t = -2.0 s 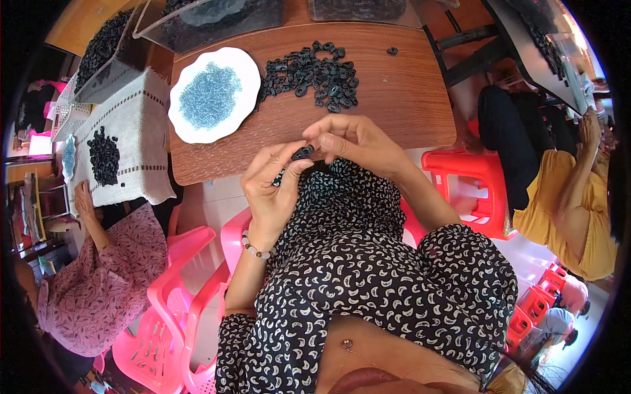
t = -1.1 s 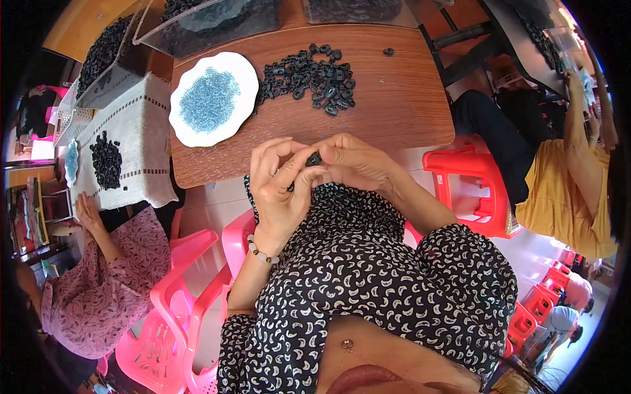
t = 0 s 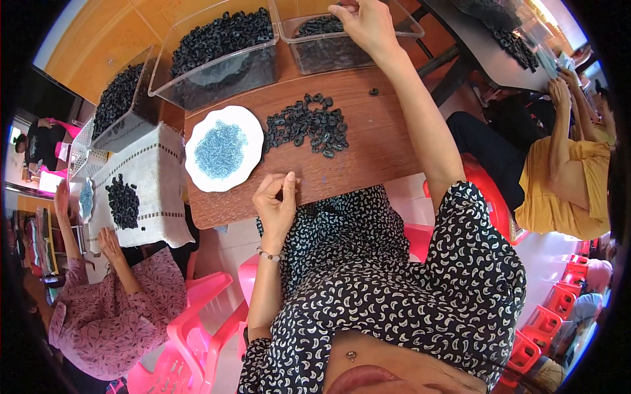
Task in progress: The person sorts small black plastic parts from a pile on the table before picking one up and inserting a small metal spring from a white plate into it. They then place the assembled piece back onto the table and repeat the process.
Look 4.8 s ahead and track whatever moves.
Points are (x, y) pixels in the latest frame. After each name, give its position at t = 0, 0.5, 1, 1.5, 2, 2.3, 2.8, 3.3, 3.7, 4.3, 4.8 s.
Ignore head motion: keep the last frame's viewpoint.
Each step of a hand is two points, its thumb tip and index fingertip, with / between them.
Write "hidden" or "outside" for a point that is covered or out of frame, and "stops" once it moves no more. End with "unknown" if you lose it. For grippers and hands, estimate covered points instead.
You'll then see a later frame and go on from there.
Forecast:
small black plastic housing: hidden hidden (331, 102) (300, 188) (291, 185) (286, 184) (286, 183) (284, 183) (232, 172) hidden hidden
left hand: (291, 176)/(295, 181) (292, 178)/(296, 182) (294, 179)/(296, 182) (300, 195)/(299, 176) (298, 192)/(292, 180) (294, 191)/(289, 179) (293, 188)/(288, 177) (293, 188)/(286, 176) (233, 171)/(232, 159) (225, 152)/(225, 153) (219, 144)/(227, 156)
right hand: (329, 9)/(337, 2) (333, 88)/(334, 84) (331, 103)/(332, 97) (306, 191)/(301, 180) (272, 152)/(267, 147) (254, 149)/(251, 146) (252, 147)/(253, 143) (248, 139)/(249, 134) (245, 141)/(247, 135) (234, 147)/(239, 142) (228, 139)/(237, 141)

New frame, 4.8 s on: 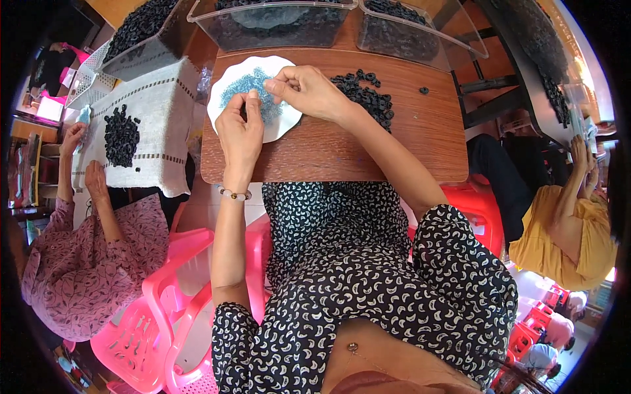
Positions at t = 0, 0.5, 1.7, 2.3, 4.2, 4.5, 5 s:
small black plastic housing: hidden hidden hidden hidden (256, 129) (269, 130) (314, 154)
small metal spring: hidden hidden (266, 96) (268, 96) hidden (280, 100) (323, 144)
left hand: (256, 91)/(258, 107) (251, 87)/(258, 104) (258, 93)/(265, 102) (261, 93)/(269, 107) (259, 130)/(258, 120) (267, 132)/(275, 122) (314, 161)/(318, 142)
right hand: (267, 88)/(274, 94) (268, 90)/(268, 89) (271, 90)/(272, 88) (271, 91)/(269, 88) (282, 105)/(285, 100) (282, 102)/(275, 103) (330, 147)/(319, 145)

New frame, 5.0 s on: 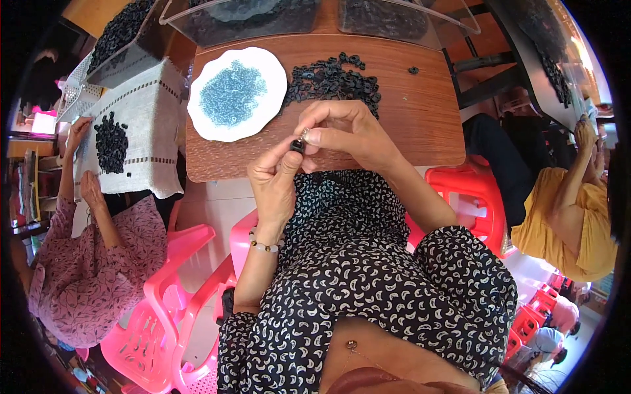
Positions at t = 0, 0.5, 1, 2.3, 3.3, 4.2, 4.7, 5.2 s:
small black plastic housing: (297, 146) (308, 150) (316, 153) (324, 170) (318, 151) (324, 154) (330, 163) (335, 171)
small black plastic insert: hidden hidden hidden (358, 66) (338, 125) (332, 153) (337, 162) hidden
left hand: (296, 153)/(300, 133) (307, 156)/(310, 138) (313, 160)/(320, 145) (328, 178)/(332, 164) (324, 160)/(323, 141) (326, 161)/(326, 144) (333, 170)/(334, 155) (334, 178)/(335, 163)
right hand: (311, 138)/(300, 136) (319, 145)/(308, 144) (326, 147)/(312, 141) (359, 71)/(366, 68) (347, 128)/(341, 116) (338, 154)/(341, 152) (342, 161)/(347, 159) (343, 173)/(356, 168)

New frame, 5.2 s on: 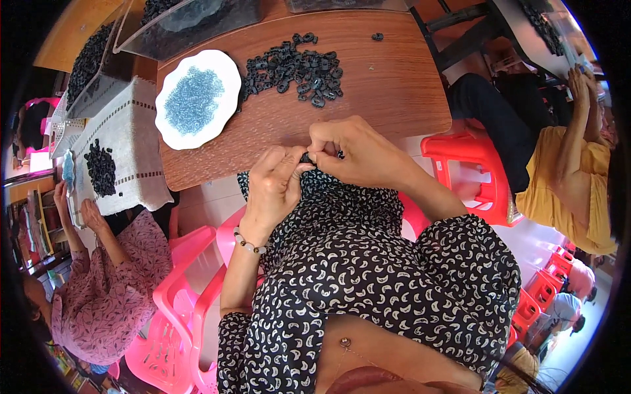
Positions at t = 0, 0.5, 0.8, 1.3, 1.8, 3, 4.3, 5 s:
small black plastic housing: (306, 158) (306, 154) (308, 159) (314, 158) (313, 146) (311, 140) hidden hidden
left hand: (307, 165)/(305, 149) (310, 162)/(309, 146) (311, 165)/(311, 150) (315, 165)/(315, 150) (313, 158)/(315, 136) (318, 155)/(306, 133) (290, 133)/(293, 135) (290, 132)/(291, 129)
right hand: (312, 159)/(326, 152) (318, 152)/(320, 150) (320, 156)/(326, 154) (322, 156)/(323, 153) (327, 129)/(302, 146) (340, 104)/(307, 135) outside (335, 57)/(335, 51)

